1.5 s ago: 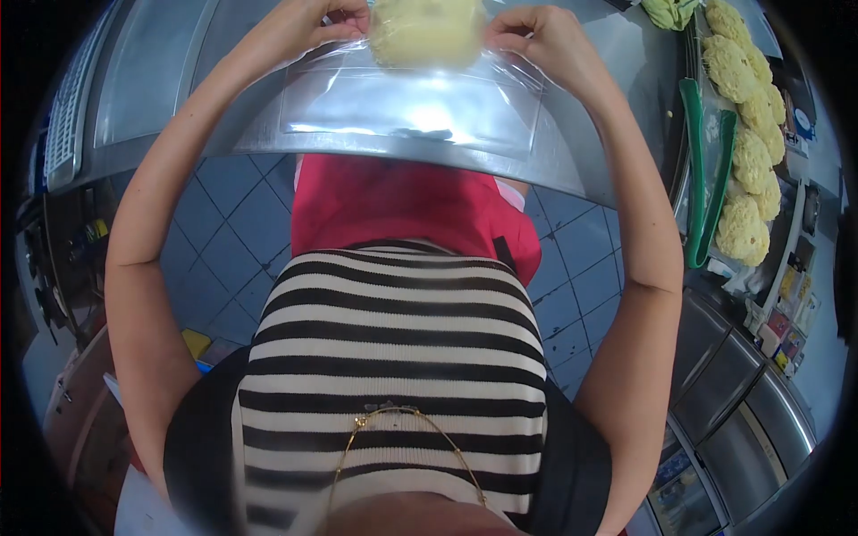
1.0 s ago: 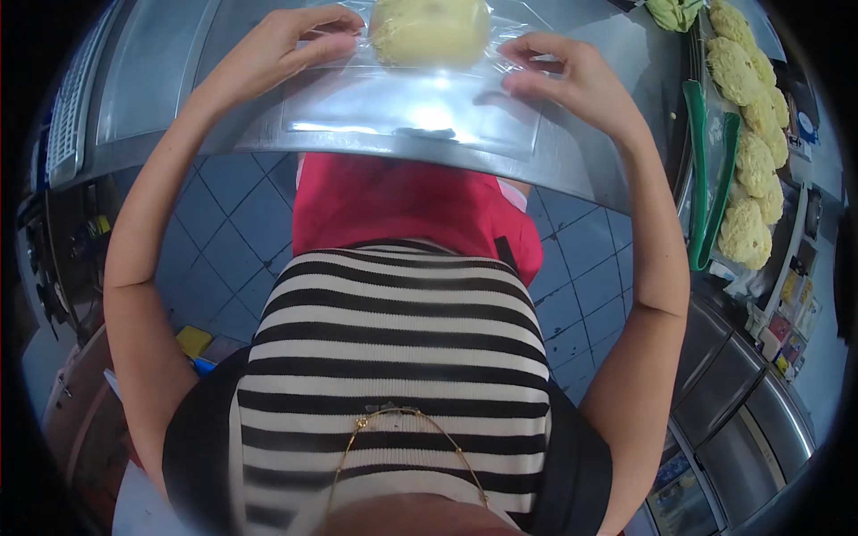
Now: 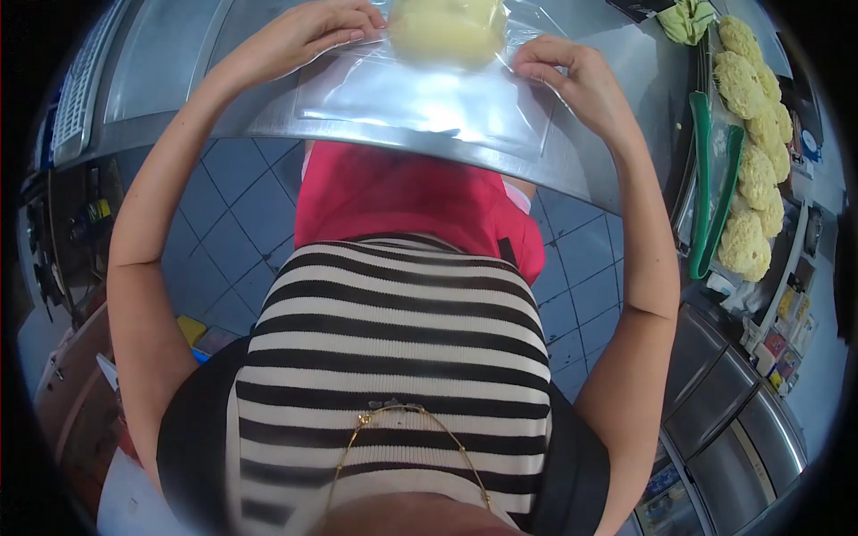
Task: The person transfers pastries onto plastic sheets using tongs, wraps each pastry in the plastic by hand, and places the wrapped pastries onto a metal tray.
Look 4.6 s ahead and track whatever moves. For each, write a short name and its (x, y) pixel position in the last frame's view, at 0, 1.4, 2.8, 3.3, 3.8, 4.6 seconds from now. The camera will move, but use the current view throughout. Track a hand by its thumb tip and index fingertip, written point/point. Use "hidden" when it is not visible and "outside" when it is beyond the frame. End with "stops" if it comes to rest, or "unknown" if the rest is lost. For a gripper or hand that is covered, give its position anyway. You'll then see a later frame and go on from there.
left hand: (363, 38)/(372, 32) (369, 33)/(363, 14) (378, 21)/(390, 2) (385, 18)/(381, 5) (378, 27)/(375, 24) (370, 35)/(361, 36)
right hand: (523, 74)/(522, 65) (523, 45)/(540, 23) (523, 52)/(522, 35) (519, 49)/(524, 36) (522, 49)/(517, 38) (495, 80)/(510, 31)

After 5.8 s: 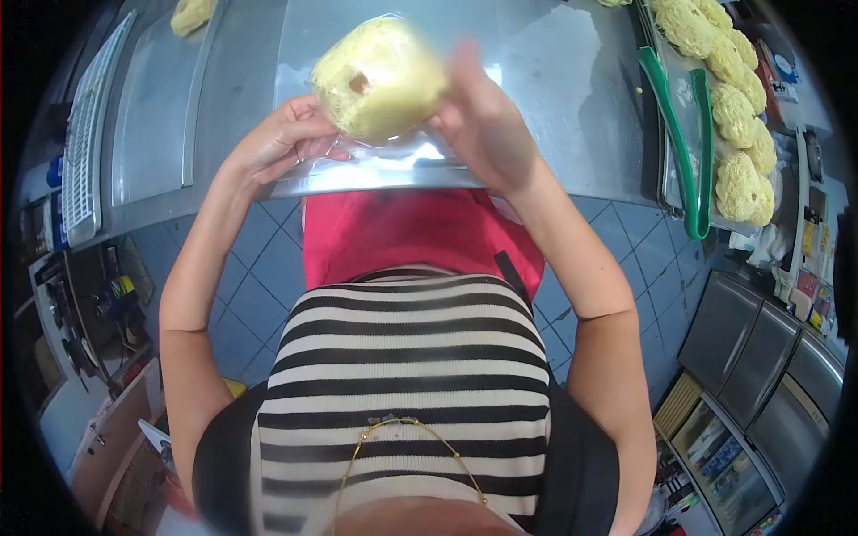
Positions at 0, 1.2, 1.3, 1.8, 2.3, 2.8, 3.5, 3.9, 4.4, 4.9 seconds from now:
round yellow pastry: (379, 80) (362, 89) (366, 93) (380, 94) (399, 95) (392, 94) (396, 97) (404, 101) stops
clear plastic sheet: (375, 91) (363, 91) (366, 94) (381, 97) (406, 100) (393, 96) (397, 101) (405, 104) stops
left hand: (335, 123)/(356, 106) (345, 24)/(372, 33) (352, 26)/(374, 32) (370, 43)/(396, 18) (390, 60)/(397, 18) (389, 57)/(398, 25) (373, 111)/(410, 52) (384, 101)/(418, 65) (384, 98)/(422, 65) (380, 95)/(419, 65)
right hand: (443, 60)/(396, 54) (384, 125)/(315, 56) (398, 121)/(329, 76) (409, 123)/(364, 85) (441, 32)/(432, 17) (405, 106)/(384, 66) (407, 132)/(394, 80) (435, 98)/(425, 60) outside outside

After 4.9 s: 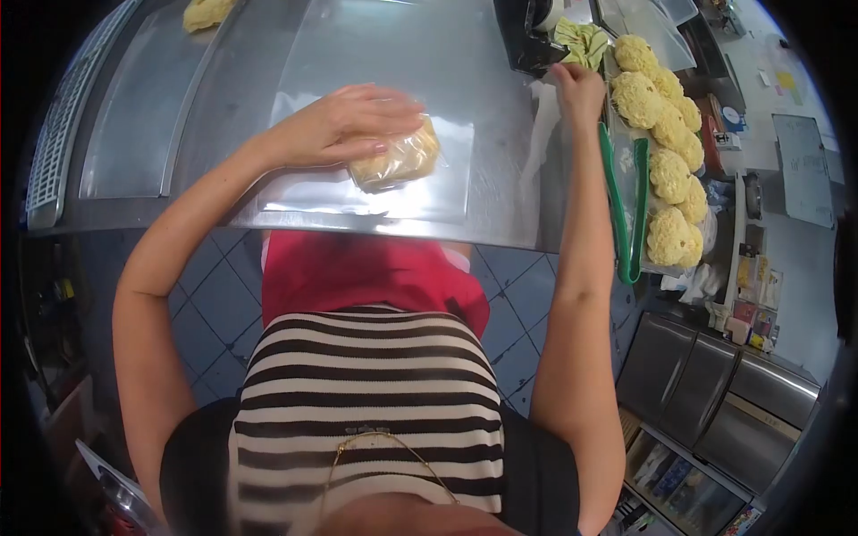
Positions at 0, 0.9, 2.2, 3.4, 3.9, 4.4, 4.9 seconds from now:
round yellow pastry: (394, 153) (398, 151) (345, 77) (179, 57) stops
clear plastic sheet: (394, 155) (402, 152) (345, 77) (179, 57) stops
green plastic tongs: (626, 201) (626, 201) (626, 201) (626, 201) (640, 194) (648, 300) (657, 285)
left hand: (378, 147)/(413, 125) (383, 156)/(415, 119) (313, 74)/(329, 62) (125, 70)/(139, 52) (99, 57)/(113, 33) outside (219, 11)/outside
right hand: (556, 64)/(554, 65) (410, 174)/(445, 106) (433, 109)/(427, 90) (657, 228)/(666, 225) (621, 221)/(657, 216) (628, 315)/(653, 322) (646, 298)/(660, 298)

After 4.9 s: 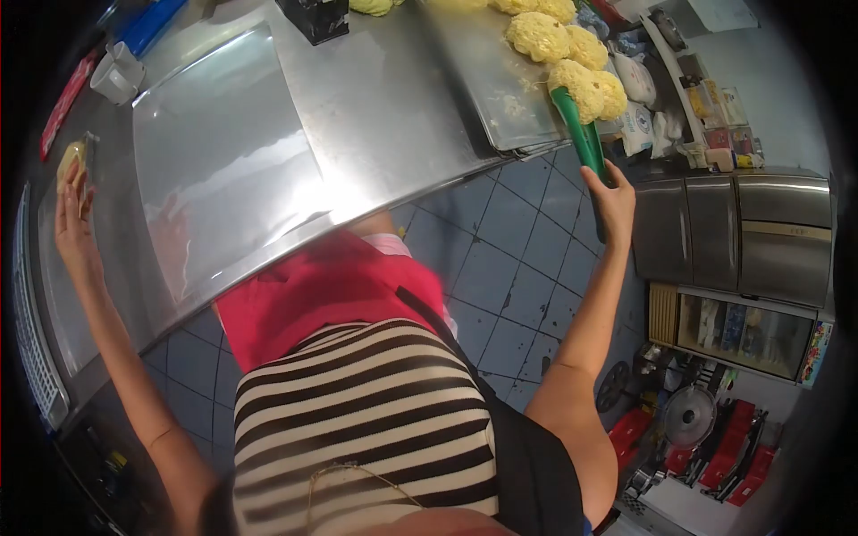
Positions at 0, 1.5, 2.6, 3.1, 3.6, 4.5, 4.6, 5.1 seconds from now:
green plastic tongs: (587, 150) (259, 123) (492, 84) (503, 85) stops
round yellow pastry: (576, 91) (175, 147) (170, 160) stops
clear plastic sheet: (228, 163) (228, 163) (228, 163) (236, 166) (232, 164) (236, 151) (235, 151) (215, 132)
left hand: (65, 189)/(72, 166) (161, 205)/(142, 164) (156, 203)/(142, 165) (231, 224)/(230, 219) (220, 221)/(225, 216) (230, 223)/(226, 227) (230, 222)/(226, 227) (177, 94)/(170, 92)
right hand: (585, 169)/(604, 162) (296, 130)/(280, 86) (509, 113)/(531, 81) (312, 196)/(309, 186) (296, 123)/(310, 135) (253, 41)/(254, 35) (251, 38)/(253, 31) (259, 61)/(252, 51)

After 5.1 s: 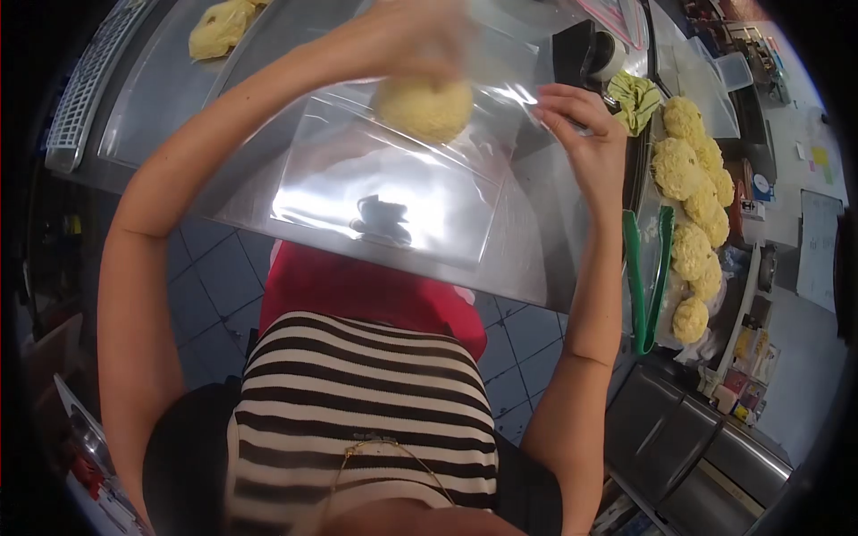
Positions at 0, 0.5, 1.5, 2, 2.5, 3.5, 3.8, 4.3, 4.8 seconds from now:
clear plastic sheet: (422, 96) (419, 97) (422, 122) stops
left hand: (476, 70)/(465, 54) (441, 84)/(441, 68) (324, 95)/(322, 85) (314, 88)/(314, 86) (305, 91)/(306, 86) (316, 92)/(329, 66) (316, 91)/(324, 72) (312, 86)/(298, 95) (315, 90)/(300, 103)
right hand: (543, 114)/(545, 97) (502, 116)/(504, 90) (522, 157)/(529, 145) (524, 160)/(531, 149) (524, 161)/(541, 136) (522, 151)/(533, 126) (521, 159)/(532, 138) (529, 152)/(529, 156) (515, 148)/(526, 146)

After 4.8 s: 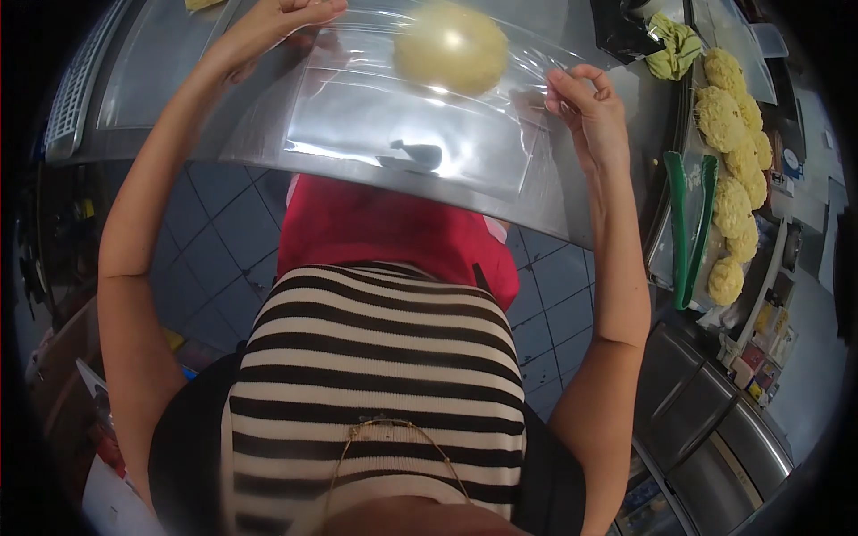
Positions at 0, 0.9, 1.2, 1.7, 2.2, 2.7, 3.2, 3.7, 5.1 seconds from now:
left hand: (328, 13)/(312, 30) (341, 23)/(337, 24) (353, 33)/(344, 32) (372, 41)/(363, 32) (381, 46)/(380, 36) (366, 54)/(368, 40) (364, 68)/(362, 55) (353, 58)/(363, 49) (373, 39)/(382, 18)
right hand: (559, 70)/(569, 70) (542, 65)/(560, 64) (529, 67)/(527, 65) (517, 77)/(517, 61) (505, 84)/(509, 73) (513, 99)/(515, 80) (507, 113)/(517, 89) (511, 106)/(512, 92) (512, 73)/(522, 52)

